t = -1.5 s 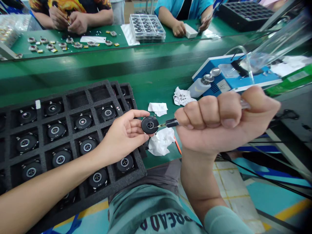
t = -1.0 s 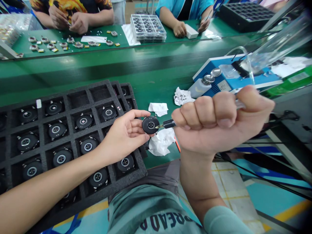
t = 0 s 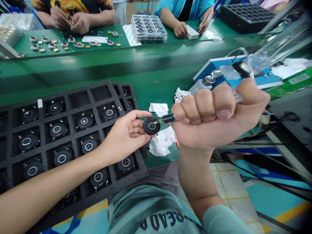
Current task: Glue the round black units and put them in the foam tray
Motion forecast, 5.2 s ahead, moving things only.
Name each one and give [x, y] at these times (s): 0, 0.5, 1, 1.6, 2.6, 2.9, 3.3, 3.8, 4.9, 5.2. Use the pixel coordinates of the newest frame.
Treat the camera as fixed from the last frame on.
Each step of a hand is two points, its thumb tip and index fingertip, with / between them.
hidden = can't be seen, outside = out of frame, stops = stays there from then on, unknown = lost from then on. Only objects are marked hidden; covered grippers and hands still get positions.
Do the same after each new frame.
round black watch unit: [152, 126] [152, 126] [150, 126] [150, 126] [150, 123] [150, 121] [153, 117] [189, 114] [177, 121] [178, 126]
clear syringe with black glue: [202, 108] [201, 107] [207, 108] [207, 111] [219, 82] [198, 96] [183, 112] stops
thin black hose with clear tip: hidden hidden hidden hidden [207, 139] [207, 139] [207, 139] [243, 146] [255, 135] [215, 123]
left hand: [156, 140]/[152, 118] [156, 140]/[152, 117] [153, 139]/[151, 118] [154, 140]/[151, 117] [155, 134]/[149, 115] [156, 133]/[149, 112] [161, 130]/[150, 107] [198, 130]/[187, 105] [191, 138]/[183, 112] [187, 142]/[179, 119]
right hand: [307, 70]/[220, 120] [260, 73]/[218, 118] [249, 73]/[230, 116] [256, 79]/[227, 121] [274, 65]/[237, 73] [194, 97]/[188, 93] [205, 127]/[202, 119] [239, 125]/[244, 125] [220, 127]/[211, 127] [201, 127]/[193, 126]

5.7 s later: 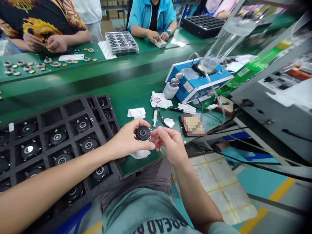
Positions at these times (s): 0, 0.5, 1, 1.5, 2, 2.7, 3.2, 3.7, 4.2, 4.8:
round black watch unit: [143, 133] [142, 134] [145, 136] [147, 132] [150, 132] [151, 133] stops
thin black hose with clear tip: [178, 131] [178, 131] [191, 133] [198, 134] [192, 128] [191, 129] [190, 128] [190, 129] [187, 132] [187, 133]
left hand: [154, 147]/[150, 130] [147, 144]/[145, 126] [150, 148]/[149, 131] [153, 146]/[149, 126] [155, 146]/[154, 126] [156, 145]/[156, 127] [156, 145]/[156, 127] [156, 146]/[157, 125] [154, 147]/[157, 124] [152, 147]/[156, 124]
right hand: [158, 127]/[150, 136] [154, 131]/[149, 142] [200, 118]/[208, 116] [203, 131]/[199, 130] [179, 130]/[174, 128] [176, 130]/[170, 129] [176, 130]/[171, 130] [175, 131]/[169, 131] [173, 133]/[169, 133] [173, 134]/[168, 134]

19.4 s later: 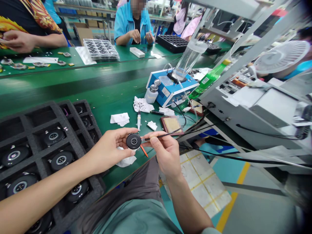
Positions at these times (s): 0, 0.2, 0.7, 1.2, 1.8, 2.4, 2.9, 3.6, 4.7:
round black watch unit: [134, 141] [134, 141] [134, 141] [133, 142] [134, 141] [134, 141] [126, 129] [127, 132] [131, 135]
clear syringe with black glue: [139, 120] [139, 120] [139, 120] [139, 120] [139, 120] [139, 120] [139, 120] [149, 107] [162, 112]
thin black hose with clear tip: [168, 134] [168, 134] [168, 134] [168, 135] [168, 134] [169, 135] [158, 140] stops
left hand: [138, 153]/[139, 132] [139, 154]/[139, 133] [138, 153]/[139, 132] [138, 154]/[139, 132] [138, 154]/[139, 132] [138, 153]/[139, 133] [136, 139]/[128, 122] [134, 143]/[126, 127] [137, 147]/[130, 129]
right hand: [152, 137]/[149, 138] [152, 137]/[149, 138] [152, 138]/[149, 138] [152, 138]/[149, 138] [152, 138]/[149, 138] [153, 137]/[150, 138] [146, 131]/[148, 131] [149, 103]/[150, 98] [196, 83]/[180, 119]

